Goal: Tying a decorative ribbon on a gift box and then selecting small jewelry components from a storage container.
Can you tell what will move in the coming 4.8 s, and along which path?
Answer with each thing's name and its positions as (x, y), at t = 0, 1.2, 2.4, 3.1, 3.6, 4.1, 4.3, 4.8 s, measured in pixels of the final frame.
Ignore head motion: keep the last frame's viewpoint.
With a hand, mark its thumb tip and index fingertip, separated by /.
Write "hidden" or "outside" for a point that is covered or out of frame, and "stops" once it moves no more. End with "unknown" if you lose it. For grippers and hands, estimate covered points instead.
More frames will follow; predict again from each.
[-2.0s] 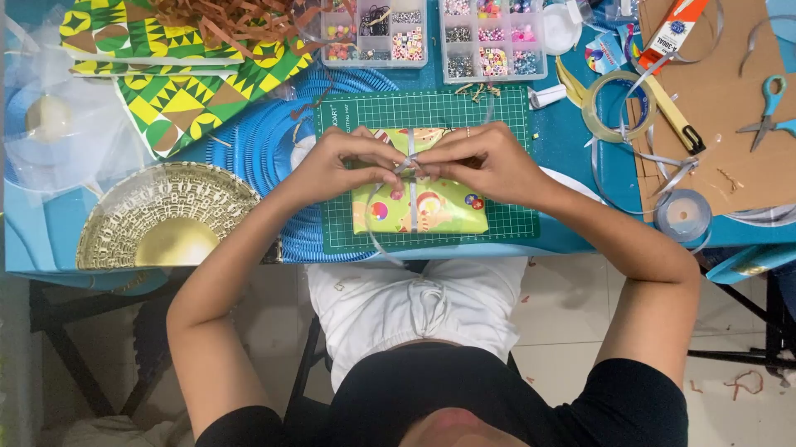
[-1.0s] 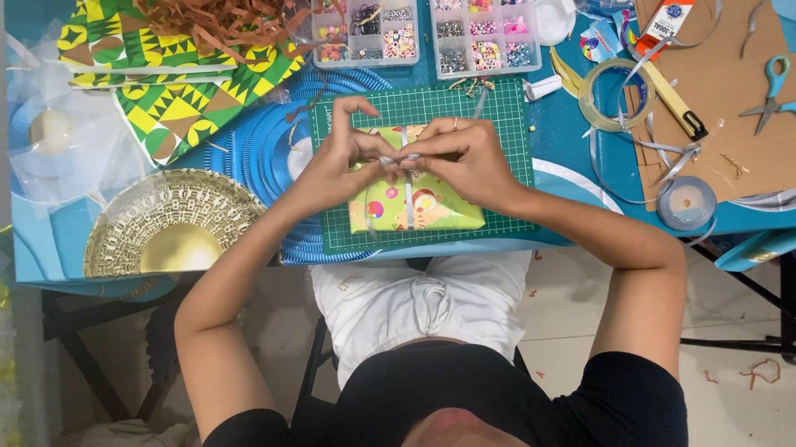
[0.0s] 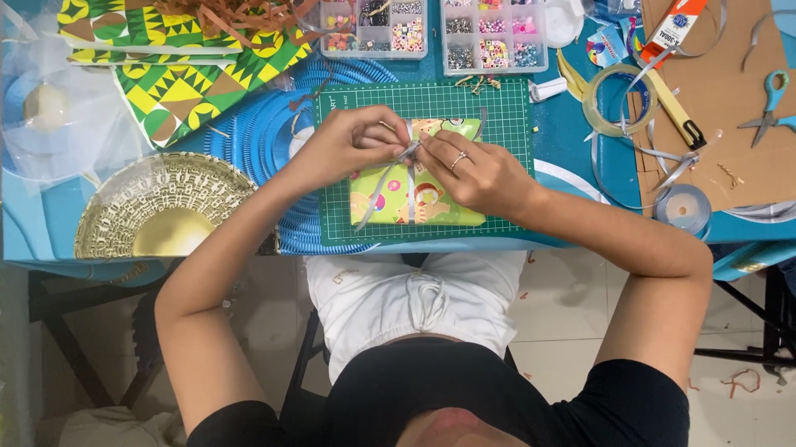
silver ribbon bow: (412, 149) (411, 162) (411, 161) (409, 164) stops
left hand: (399, 155)/(411, 139) (378, 135)/(389, 132) (359, 148)/(360, 140) (390, 173)/(396, 164) (408, 229)/(402, 215) (314, 210)/(303, 139) (297, 206)/(279, 158) (290, 206)/(279, 168)
right hand: (425, 155)/(419, 150) (438, 186)/(434, 188) (460, 186)/(469, 154) (456, 164)/(453, 166) (446, 160)/(442, 156) (568, 283)/(499, 276) (537, 341)/(473, 360) (575, 354)/(495, 383)

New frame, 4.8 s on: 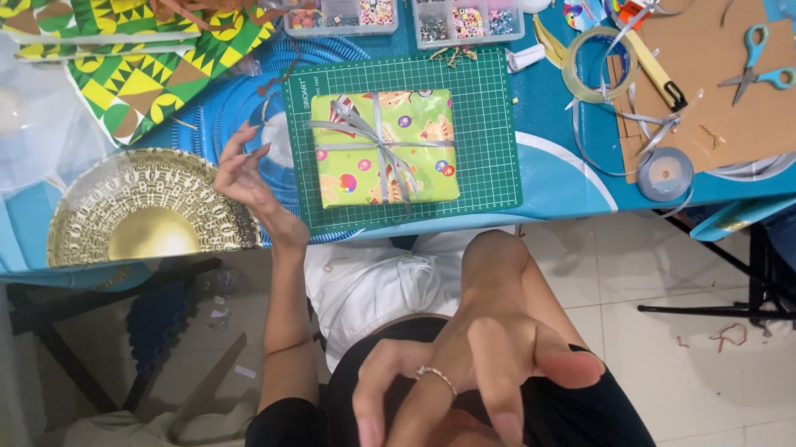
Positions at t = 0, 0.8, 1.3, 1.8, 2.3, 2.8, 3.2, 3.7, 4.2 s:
green wrapped gift box: (384, 148) (384, 148) (384, 148) (381, 152) (377, 150) (352, 133) (378, 167) (393, 185) (392, 177)
silver ribbon bow: (381, 144) (381, 144) (381, 144) (381, 144) (372, 147) (339, 132) (374, 169) (394, 190) (396, 182)
left hand: (256, 198)/(243, 159) (254, 198)/(244, 163) (306, 219)/(270, 145) (377, 202)/(352, 160) (348, 234)/(312, 94) (349, 218)/(260, 132) (399, 242)/(325, 194) (389, 294)/(295, 175) (315, 186)/(313, 125)
right hand: (550, 330)/(470, 366) (631, 382)/(530, 411) (482, 191)/(478, 144) (406, 207)/(420, 146) (410, 214)/(445, 121) (414, 215)/(451, 129) (430, 194)/(461, 132) (478, 213)/(484, 126) (463, 139)/(435, 94)

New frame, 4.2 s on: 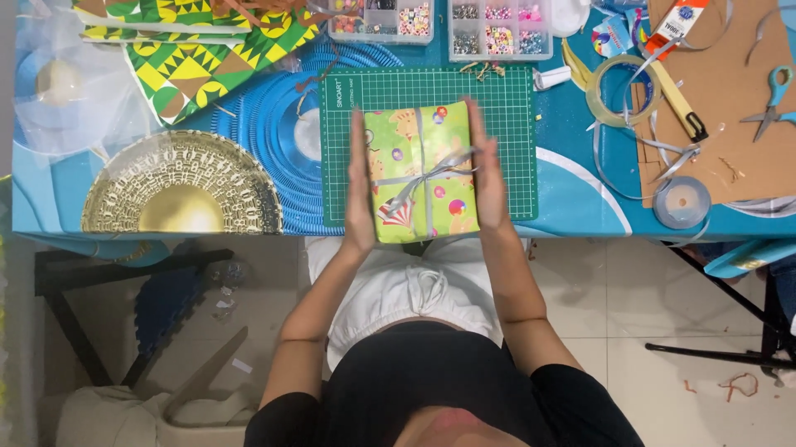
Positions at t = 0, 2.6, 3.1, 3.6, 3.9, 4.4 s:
right hand: (494, 139)/(469, 97) (446, 165)/(415, 154) (445, 166)/(413, 161) (451, 185)/(421, 184) (446, 181)/(439, 137) (444, 181)/(436, 138)

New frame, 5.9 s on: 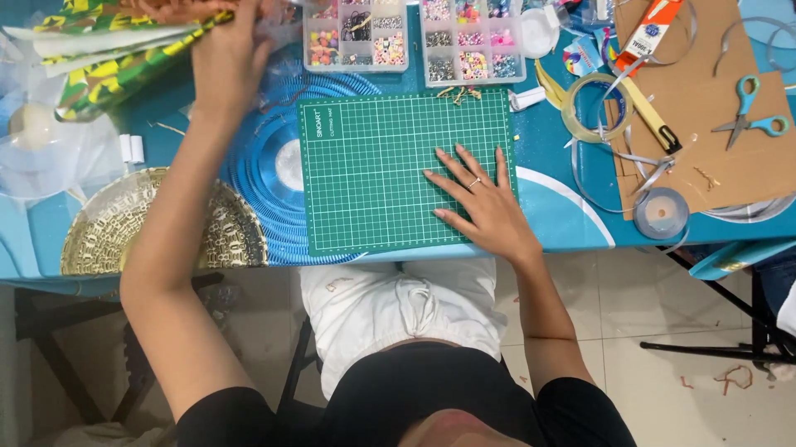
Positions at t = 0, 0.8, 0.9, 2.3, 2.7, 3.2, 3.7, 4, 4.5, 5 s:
green and yellow patterned wrapping paper: (131, 52) (129, 67) (127, 67) (152, 78) stops
left hand: (262, 38)/(261, 1) (244, 65)/(237, 72) (240, 64)/(239, 69) (411, 175)/(407, 172) (405, 166)/(407, 168) (420, 188)/(405, 184) (416, 182)/(418, 151) (420, 185)/(419, 162) (415, 180)/(415, 155) (418, 194)/(419, 172)
right hand: (434, 211)/(423, 172) (433, 212)/(422, 173) (435, 212)/(423, 173) (409, 161)/(409, 168) (414, 165)/(405, 166) (419, 168)/(408, 170) (419, 169)/(404, 167) (418, 171)/(409, 170) (433, 161)/(417, 164) (426, 179)/(416, 186)

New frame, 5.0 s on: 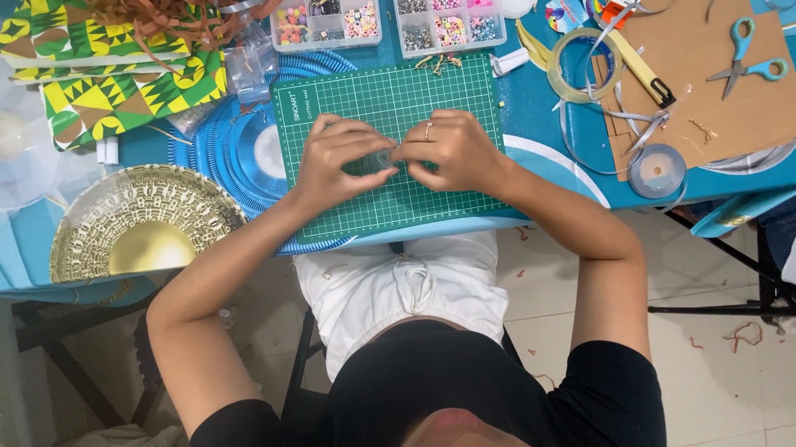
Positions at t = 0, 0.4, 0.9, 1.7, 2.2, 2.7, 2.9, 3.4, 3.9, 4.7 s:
small clear round container: (387, 158) (388, 166) (394, 166) (388, 165) (388, 165) (390, 168) (380, 146) (384, 118) (389, 114) (377, 96)
left hand: (397, 169)/(396, 146) (397, 180)/(397, 154) (394, 181)/(398, 148) (394, 182)/(397, 149) (395, 185)/(396, 146) (397, 187)/(398, 145) (390, 165)/(388, 130) (391, 134)/(396, 104) (397, 131)/(401, 98) (386, 110)/(385, 80)
right hand: (403, 153)/(394, 162) (402, 180)/(399, 175) (399, 176)/(401, 173) (401, 163)/(395, 169) (407, 160)/(393, 166) (407, 165)/(394, 172) (446, 65)/(433, 64) outside outside (387, 54)/(379, 39)

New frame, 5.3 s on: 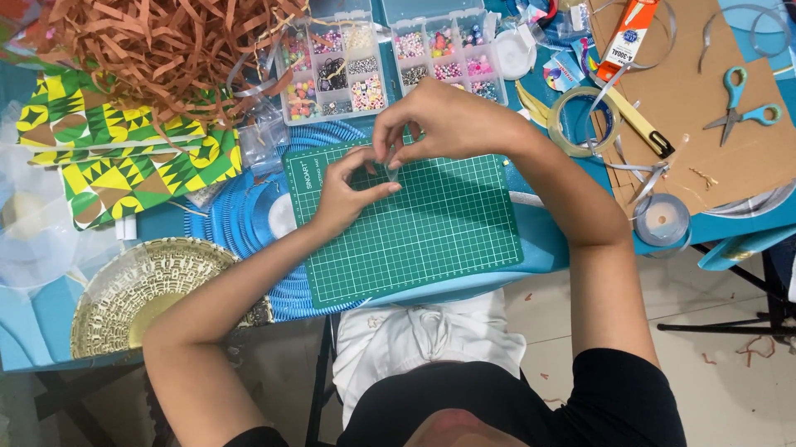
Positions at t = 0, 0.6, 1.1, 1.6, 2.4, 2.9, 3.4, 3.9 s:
right hand: (390, 170)/(382, 162) (310, 43)/(307, 52) (305, 43)/(300, 49) (302, 48)/(303, 54) (323, 55)/(349, 67) (392, 147)/(395, 143) (396, 159)/(397, 150) (401, 166)/(400, 155)

